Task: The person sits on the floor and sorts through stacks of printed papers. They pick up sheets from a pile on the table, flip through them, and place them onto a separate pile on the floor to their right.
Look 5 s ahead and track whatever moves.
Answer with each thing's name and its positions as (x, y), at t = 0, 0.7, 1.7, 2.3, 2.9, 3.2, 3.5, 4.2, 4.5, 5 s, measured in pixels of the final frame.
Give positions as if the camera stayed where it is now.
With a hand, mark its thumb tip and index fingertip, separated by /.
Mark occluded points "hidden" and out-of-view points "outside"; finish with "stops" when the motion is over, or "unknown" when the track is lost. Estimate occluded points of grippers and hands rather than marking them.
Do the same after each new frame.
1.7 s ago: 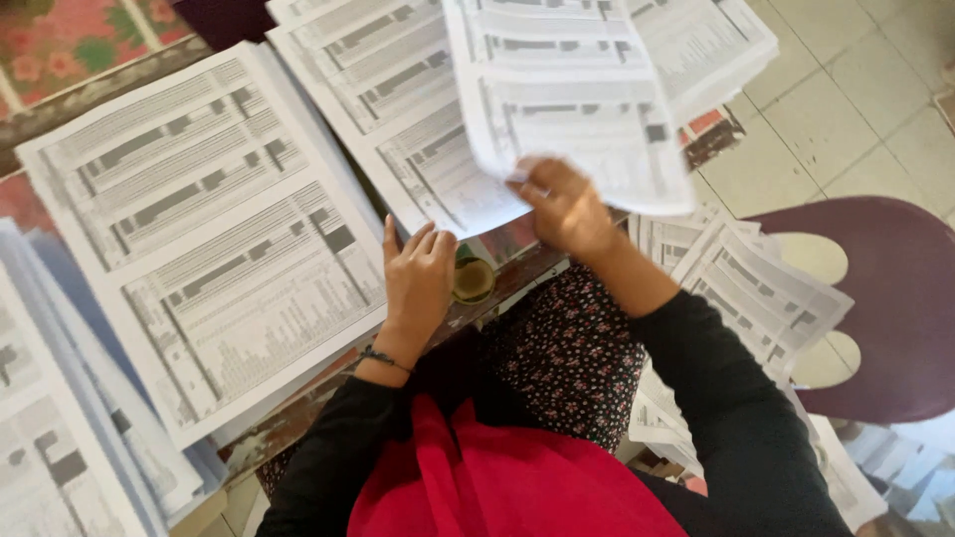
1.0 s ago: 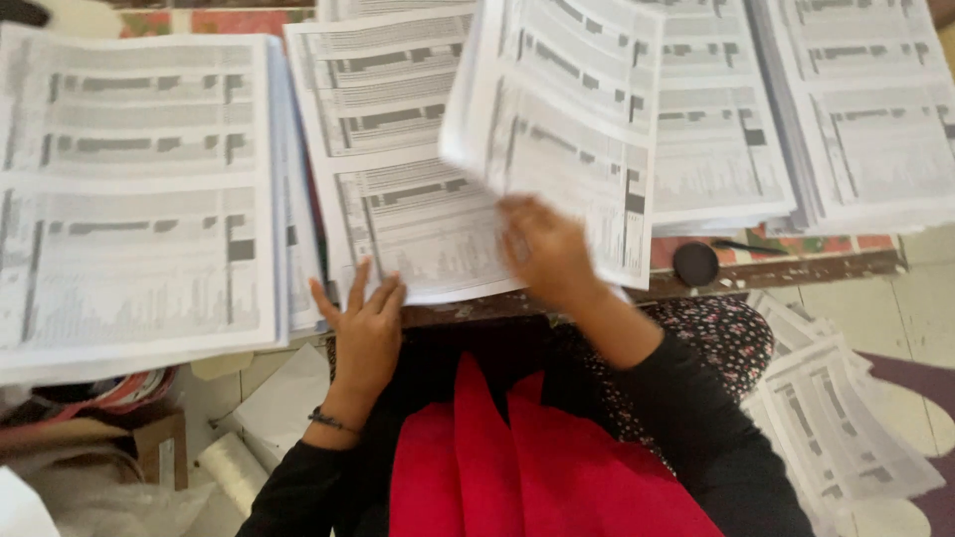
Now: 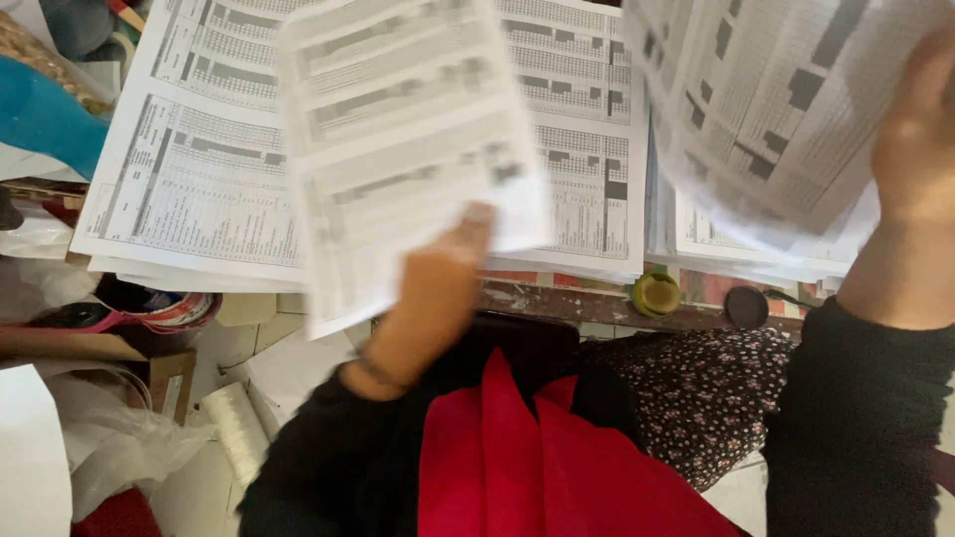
set of printed sheets: (581, 165) (582, 188) (605, 145) (662, 99) (630, 92) (576, 117) (684, 184) (859, 508) (779, 485) (850, 470)
left hand: (453, 257)/(484, 210) (408, 259)/(410, 280) (474, 257)/(475, 225) (564, 110)/(531, 92) (539, 144)/(516, 109) (444, 173)/(461, 146) (590, 181)/(608, 146) (751, 327)/(775, 327) (704, 288)/(721, 289) (665, 321)/(678, 305)

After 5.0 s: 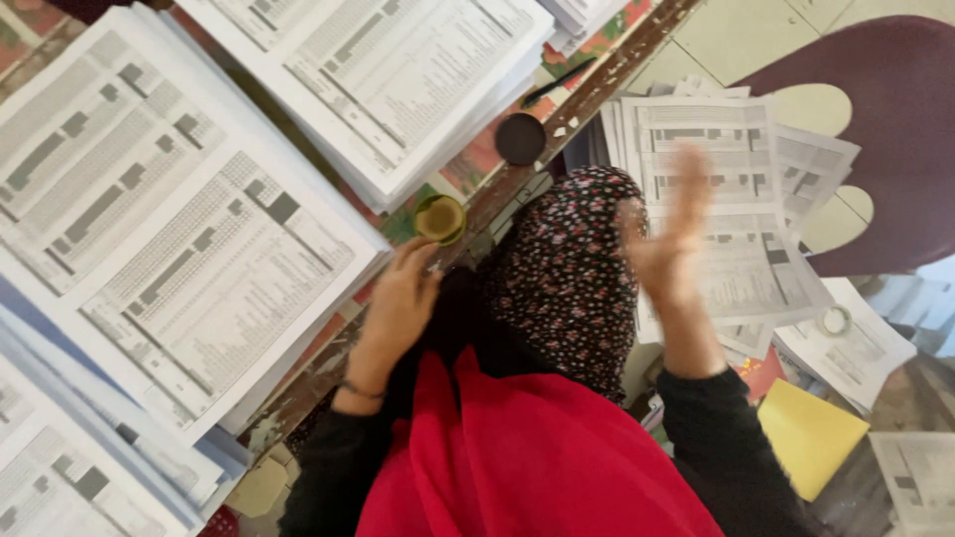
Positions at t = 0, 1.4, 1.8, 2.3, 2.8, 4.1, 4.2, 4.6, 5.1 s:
set of printed sheets: hidden outside (375, 49) (139, 278) (121, 320) (140, 399) (146, 399) (167, 397) outside
left hand: (437, 272)/(436, 245) (403, 209)/(398, 192) (371, 229)/(335, 194) (250, 415)/(247, 400) outside (175, 489)/(199, 467) (173, 473)/(200, 464) (180, 459)/(174, 459) (8, 517)/outside
right hand: (630, 208)/(680, 172) (541, 6)/outside (415, 184)/(397, 164) (261, 380)/(243, 363) (227, 309)/(233, 300) (291, 514)/(277, 505) (304, 470)/(281, 437) (359, 306)/(354, 287) (289, 279)/(278, 238)

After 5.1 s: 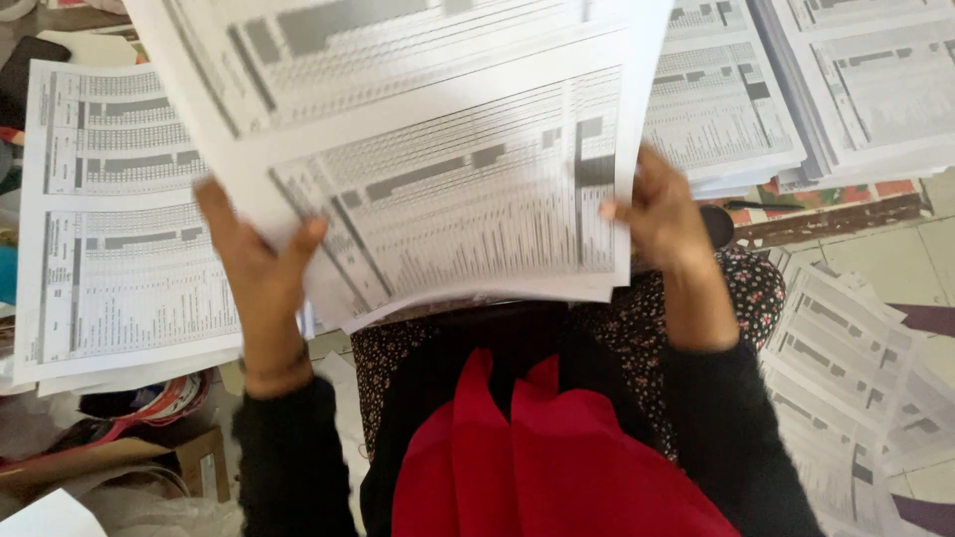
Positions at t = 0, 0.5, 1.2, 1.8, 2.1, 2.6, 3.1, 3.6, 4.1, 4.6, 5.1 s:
set of printed sheets: (425, 127) (484, 57) (469, 72) (635, 175) (857, 341) (838, 403) (866, 396) stops
set of printed sheets: hidden hidden hidden hidden hidden hidden hidden hidden hidden (900, 77) (682, 69)
left hand: (332, 217)/(249, 164) (347, 100)/(265, 23) (372, 152)/(359, 126) (581, 200)/(577, 161) (710, 284)/(738, 257) (599, 238)/(605, 234) (585, 241)/(590, 235) (589, 281)/(613, 247) (625, 281)/(629, 241) (614, 234)/(632, 178) (591, 218)/(589, 159)
right hand: (584, 197)/(591, 167) (599, 111)/(607, 88) (572, 190)/(571, 185) (710, 315)/(700, 292) (821, 421)/(822, 420) (757, 460)/(758, 477) (812, 434)/(798, 442) (619, 276)/(616, 249) (785, 173)/(821, 130) (856, 125)/(850, 113) (660, 176)/(658, 161)

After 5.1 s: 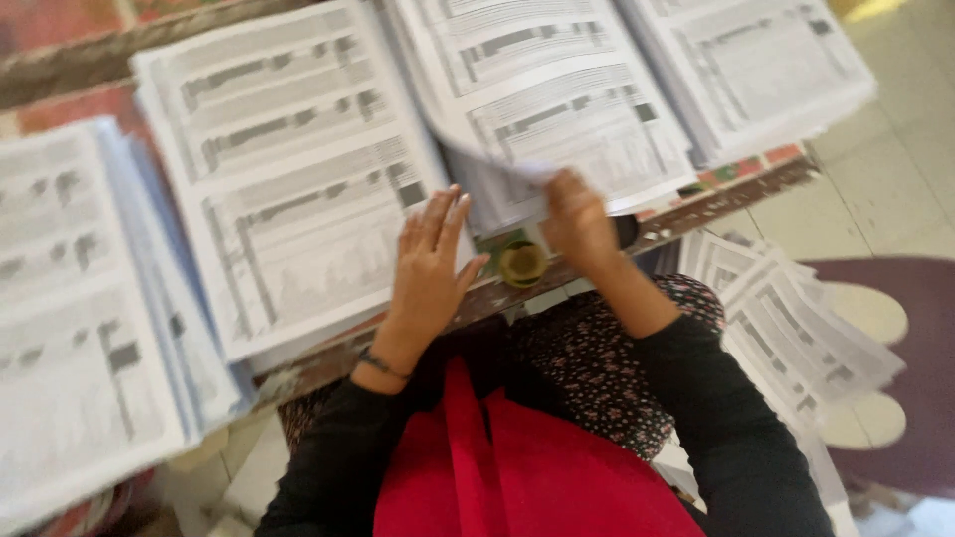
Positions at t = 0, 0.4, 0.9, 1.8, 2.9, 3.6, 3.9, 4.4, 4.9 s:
set of printed sheets: (545, 90) (419, 160) (323, 216) (350, 122) (362, 262) (332, 185) (280, 168) (296, 142) (313, 121)
left hand: (483, 258)/(464, 203) (304, 360)/(307, 340) (210, 446)/(125, 405) (452, 341)/(445, 302) (301, 405)/(306, 389) (215, 372)/(184, 321) (57, 253)/outside (165, 221)/(159, 207) (254, 271)/(235, 238)
right hand: (548, 198)/(542, 184) (386, 261)/(370, 246) (339, 258)/(358, 267) (361, 153)/(424, 134) (493, 266)/(517, 254) (479, 279)/(488, 239) (449, 177)/(455, 151) (439, 163)/(429, 152) (456, 233)/(450, 215)

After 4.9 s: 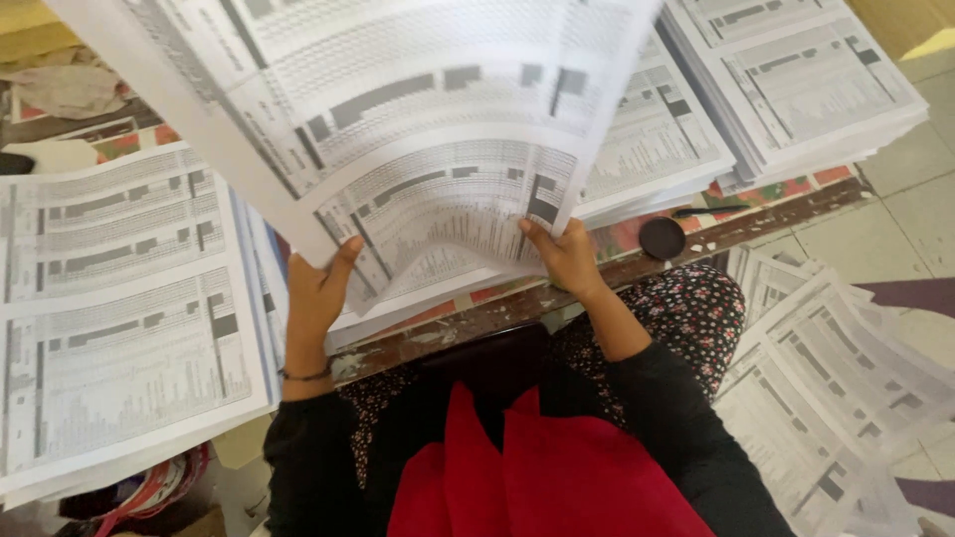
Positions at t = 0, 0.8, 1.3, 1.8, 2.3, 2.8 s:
set of printed sheets: (410, 119) (745, 231) (798, 380) (814, 357) stops
left hand: (359, 235)/(343, 210) (698, 311)/(701, 279) (588, 294)/(602, 289) (561, 304)/(566, 280) (544, 309)/(560, 278) (567, 304)/(570, 266)
right hand: (523, 219)/(517, 204) (762, 369)/(785, 353) (793, 466)/(810, 471) (794, 347)/(850, 329) (586, 302)/(571, 275) (763, 184)/(771, 119)

